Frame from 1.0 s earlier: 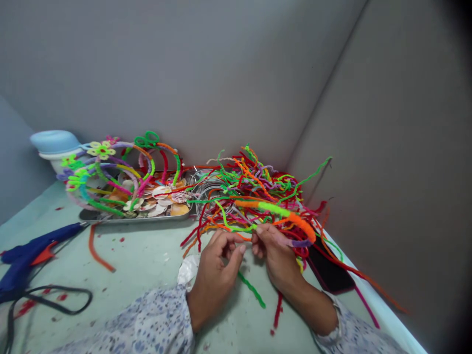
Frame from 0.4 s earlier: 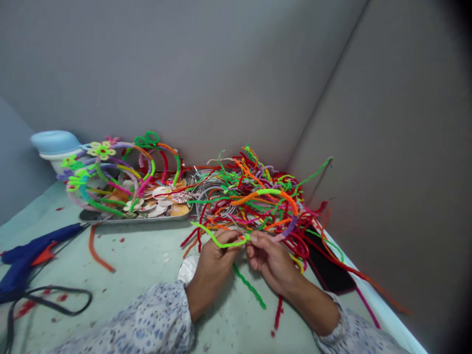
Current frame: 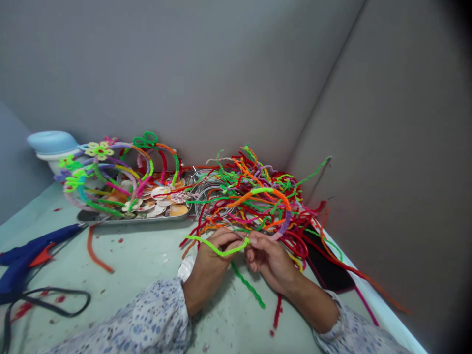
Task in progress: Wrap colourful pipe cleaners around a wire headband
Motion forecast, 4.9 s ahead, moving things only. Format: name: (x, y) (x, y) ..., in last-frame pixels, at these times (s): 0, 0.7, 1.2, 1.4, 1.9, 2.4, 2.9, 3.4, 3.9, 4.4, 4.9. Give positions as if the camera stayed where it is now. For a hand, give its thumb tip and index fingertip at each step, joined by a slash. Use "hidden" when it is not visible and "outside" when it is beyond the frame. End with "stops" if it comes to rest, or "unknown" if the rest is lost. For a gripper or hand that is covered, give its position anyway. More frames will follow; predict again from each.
wire headband wrapped in orange, lime and purple pipe cleaners: (268, 192) (270, 198) (261, 217) (256, 223) (246, 240) (240, 244) (240, 252) (236, 263) (230, 277) (236, 270) (226, 287)
lime green pipe cleaner: (218, 252) (217, 238) (216, 226) (216, 223) (216, 220) (219, 218) (219, 220) (221, 219) (224, 220) (223, 219) (224, 223)
left hand: (245, 243)/(248, 244) (240, 241)/(245, 251) (240, 242)/(244, 243) (240, 241)/(243, 242) (239, 243)/(241, 241) (236, 246)/(239, 248) (238, 245)/(240, 247) (239, 241)/(240, 245) (236, 243)/(237, 247) (236, 238)/(237, 245) (234, 241)/(232, 251)
right hand: (251, 241)/(252, 247) (247, 241)/(248, 249) (245, 244)/(247, 253) (245, 244)/(247, 255) (245, 249)/(247, 252) (244, 251)/(245, 254) (244, 246)/(245, 251) (245, 245)/(246, 252) (244, 250)/(244, 254) (245, 246)/(246, 252) (245, 251)/(244, 257)

